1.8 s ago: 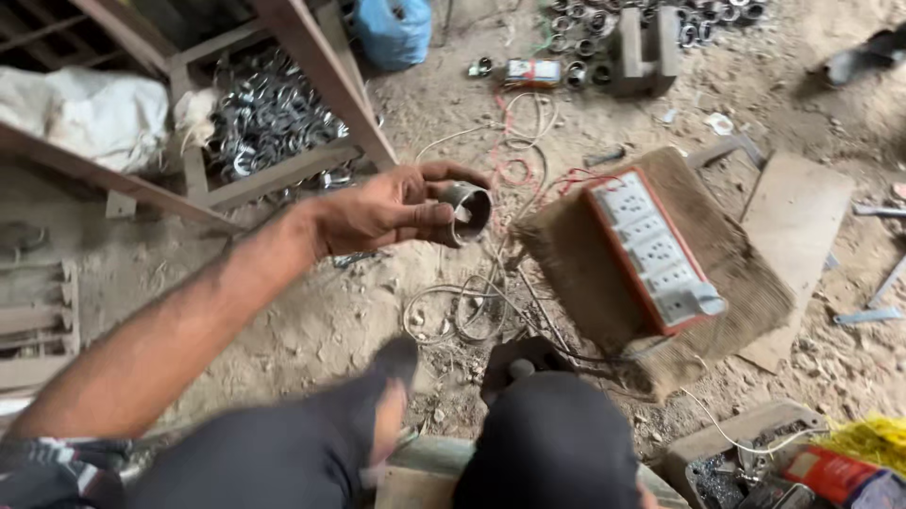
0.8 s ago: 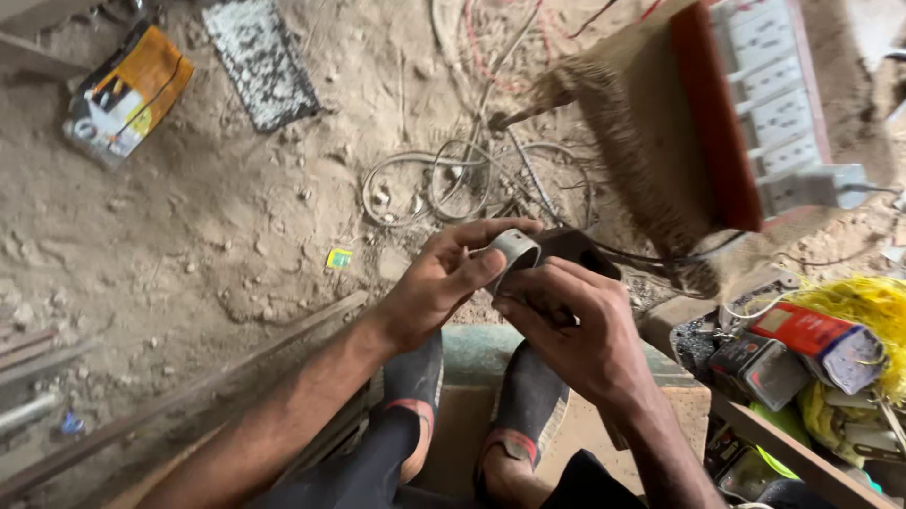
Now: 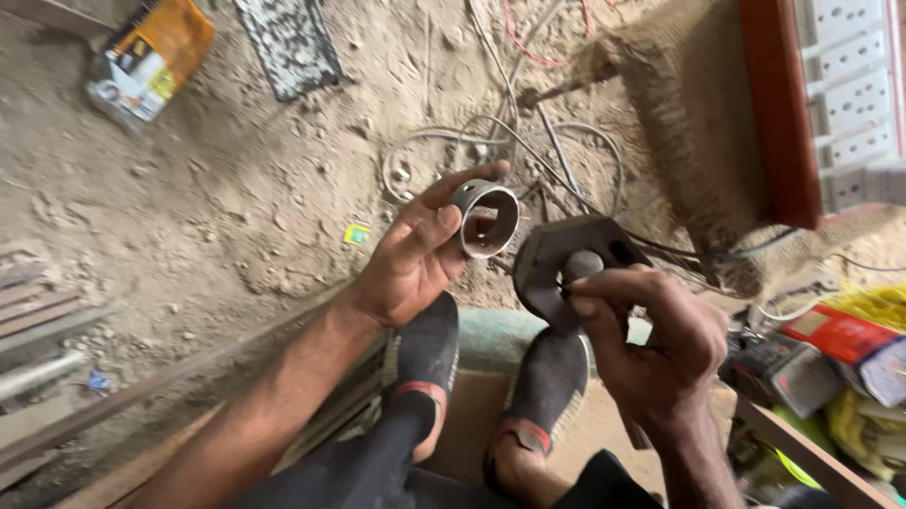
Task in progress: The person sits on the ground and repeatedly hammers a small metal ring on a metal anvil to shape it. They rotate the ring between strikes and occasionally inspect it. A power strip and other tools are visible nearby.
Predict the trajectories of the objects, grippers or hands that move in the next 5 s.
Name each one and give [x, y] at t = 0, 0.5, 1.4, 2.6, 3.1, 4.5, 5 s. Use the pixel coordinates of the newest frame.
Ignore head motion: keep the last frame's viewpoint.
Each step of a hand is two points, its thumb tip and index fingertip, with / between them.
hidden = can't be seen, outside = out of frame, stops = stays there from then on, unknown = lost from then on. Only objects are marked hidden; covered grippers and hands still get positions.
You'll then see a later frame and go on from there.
small metal ring with holes: [484, 219] [516, 247] [517, 248] [536, 291] [529, 289] stops
left hand: [451, 216]/[494, 173] [529, 298]/[514, 184] [532, 295]/[516, 197] [541, 338]/[562, 244] [531, 328]/[547, 248] [537, 319]/[549, 254] [502, 278]/[517, 251]
right hand: [575, 287]/[574, 275] [557, 273]/[553, 226] [567, 269]/[564, 217] [551, 267]/[557, 260] [543, 271]/[541, 270] [558, 268]/[553, 260] [557, 265]/[549, 266]

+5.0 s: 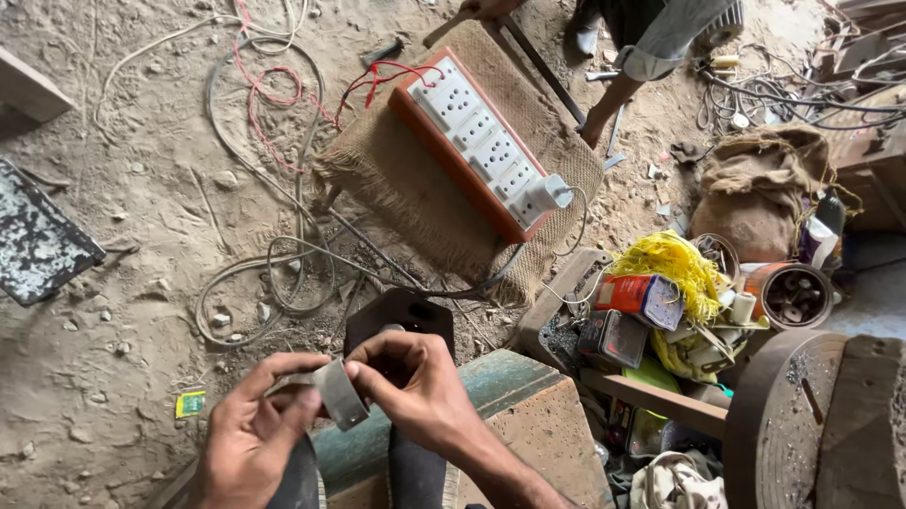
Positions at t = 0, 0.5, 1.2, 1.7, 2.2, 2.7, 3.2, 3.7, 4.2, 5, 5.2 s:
small metal ring with holes: [341, 394] [349, 407] [330, 409] [335, 405] [341, 400] [352, 404] [331, 403] [335, 396] [345, 400] [334, 414] [354, 406]
left hand: [316, 399]/[325, 366] [331, 398]/[341, 383] [327, 396]/[335, 380] [317, 396]/[326, 384] [327, 406]/[333, 371] [335, 399]/[339, 389] [329, 401]/[328, 381] [324, 388]/[337, 392] [276, 369]/[293, 361] [330, 398]/[335, 386] [337, 400]/[338, 389]
right hand: [351, 369]/[351, 370] [349, 388]/[351, 374] [347, 393]/[346, 386] [347, 385]/[347, 387] [352, 381]/[351, 389] [359, 384]/[356, 374] [358, 381]/[356, 374] [354, 381]/[350, 377] [359, 383]/[354, 381] [350, 392]/[345, 383] [356, 386]/[349, 387]

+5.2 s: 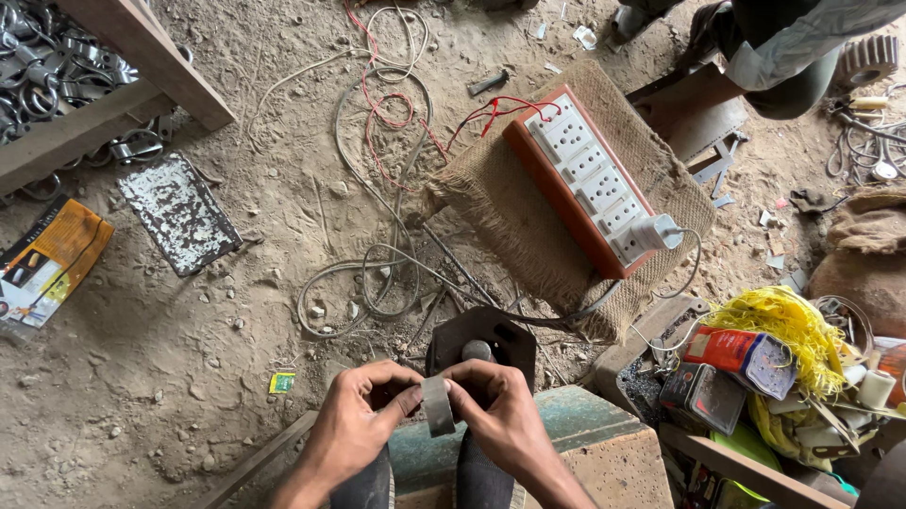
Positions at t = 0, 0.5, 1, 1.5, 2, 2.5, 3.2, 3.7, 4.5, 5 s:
small metal ring with holes: [437, 406] [434, 399] [424, 407] [415, 408] [412, 413] [422, 406] [467, 388] [436, 411] [426, 416] [433, 405]
left hand: [423, 397]/[423, 387] [422, 402]/[419, 394] [418, 401]/[427, 398] [417, 400]/[422, 399] [417, 404]/[408, 393] [416, 386]/[411, 379] [436, 399]/[439, 393] [431, 405]/[436, 389] [436, 403]/[415, 384] [410, 379]/[391, 374]
right hand: [442, 387]/[435, 387] [439, 386]/[432, 385] [438, 388]/[430, 386] [434, 390]/[429, 383] [431, 395]/[425, 385] [435, 384]/[427, 367] [457, 385]/[457, 363] [448, 400]/[447, 373] [446, 402]/[448, 403] [458, 396]/[456, 390]

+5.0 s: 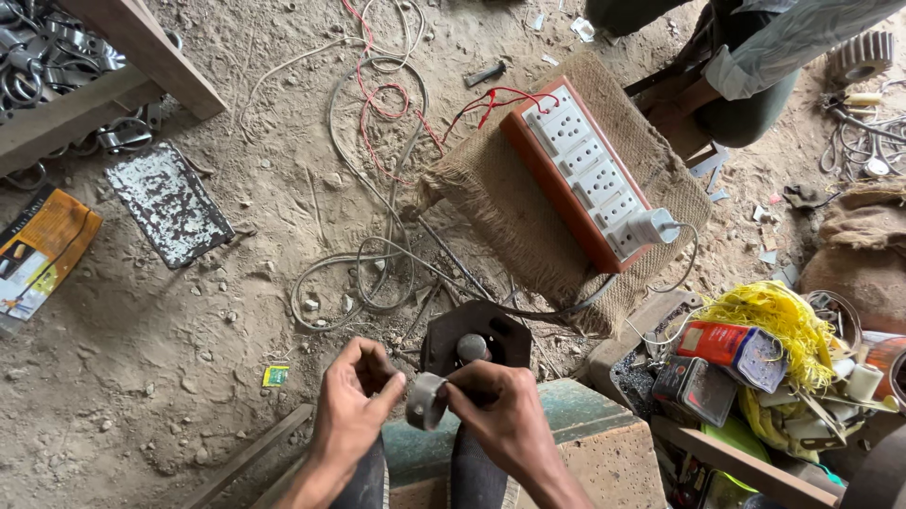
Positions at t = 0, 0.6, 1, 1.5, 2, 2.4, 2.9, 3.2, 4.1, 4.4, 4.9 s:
small metal ring with holes: [426, 402] [425, 410] [432, 423] [414, 403] [421, 388] [432, 382] [482, 381] [448, 388] [437, 386] [447, 392] [443, 394]
left hand: [403, 376]/[384, 370] [420, 395]/[428, 393] [411, 412]/[418, 413] [420, 392]/[418, 390] [422, 376]/[423, 370] [426, 369]/[417, 366] [373, 339]/[380, 328] [433, 389]/[431, 361] [425, 375]/[432, 372] [413, 375]/[426, 381] [427, 383]/[432, 378]
right hand: [452, 393]/[449, 387] [438, 396]/[434, 399] [433, 410]/[434, 417] [439, 397]/[440, 403] [440, 386]/[442, 387] [447, 378]/[442, 381] [461, 376]/[459, 391] [446, 396]/[441, 402] [446, 383]/[440, 383] [438, 385]/[437, 396] [442, 392]/[437, 391]

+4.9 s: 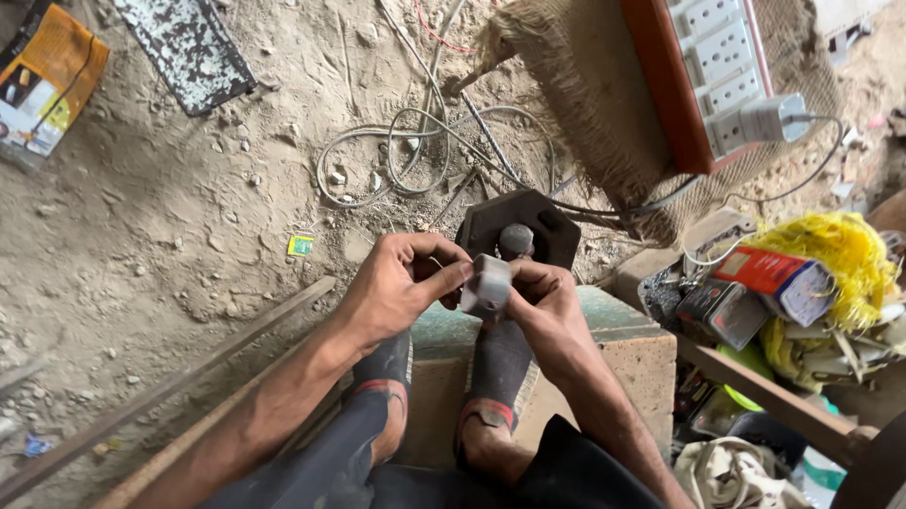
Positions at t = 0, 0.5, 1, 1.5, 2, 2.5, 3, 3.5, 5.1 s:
small metal ring with holes: [486, 287] [460, 282] [457, 284] [458, 285] [486, 280] [478, 295] [463, 290] [452, 286] [425, 266]
left hand: [470, 272]/[476, 268] [467, 274]/[474, 271] [463, 280]/[472, 273] [465, 277]/[472, 279] [425, 226]/[432, 244] [475, 276]/[483, 259] [457, 278]/[465, 264] [452, 294]/[464, 254] [407, 250]/[423, 239]
right hand: [485, 284]/[477, 283] [483, 283]/[477, 289] [482, 283]/[476, 286] [481, 284]/[474, 286] [492, 278]/[482, 276] [484, 287]/[473, 285] [494, 275]/[485, 263] [475, 282]/[465, 287] [781, 213]/[889, 135]

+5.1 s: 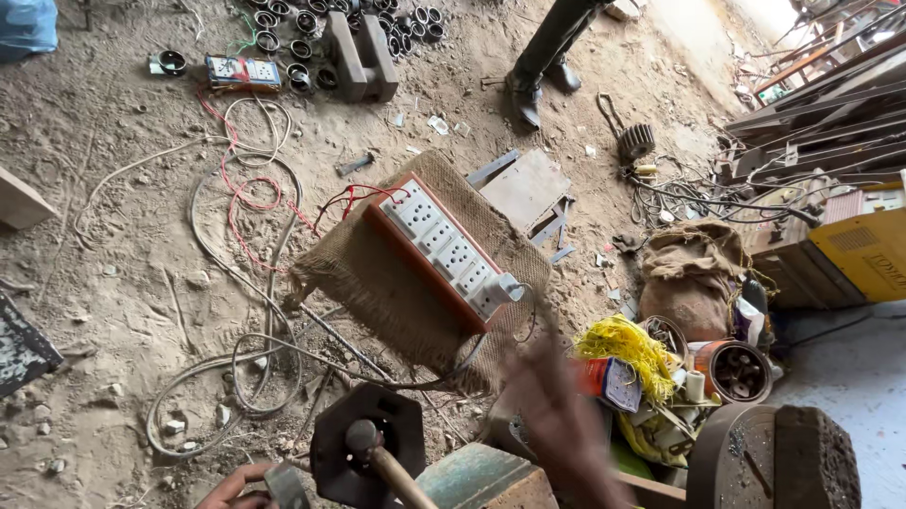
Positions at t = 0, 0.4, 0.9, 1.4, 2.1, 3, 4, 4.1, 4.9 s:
small metal ring with holes: [287, 488] [267, 498] outside outside hidden outside outside outside outside
left hand: [260, 481]/[280, 457] [280, 489]/[276, 477] outside/[296, 483] [305, 500]/[316, 481] [309, 499]/[317, 478] outside/[308, 503] outside/[312, 506] outside/[313, 507] outside/[317, 493]
right hand: [500, 359]/[535, 292] [676, 274]/[729, 244] outside/[320, 483] outside outside/[317, 497] outside [330, 507]/[326, 503] [329, 508]/[326, 504] [341, 496]/[334, 493]

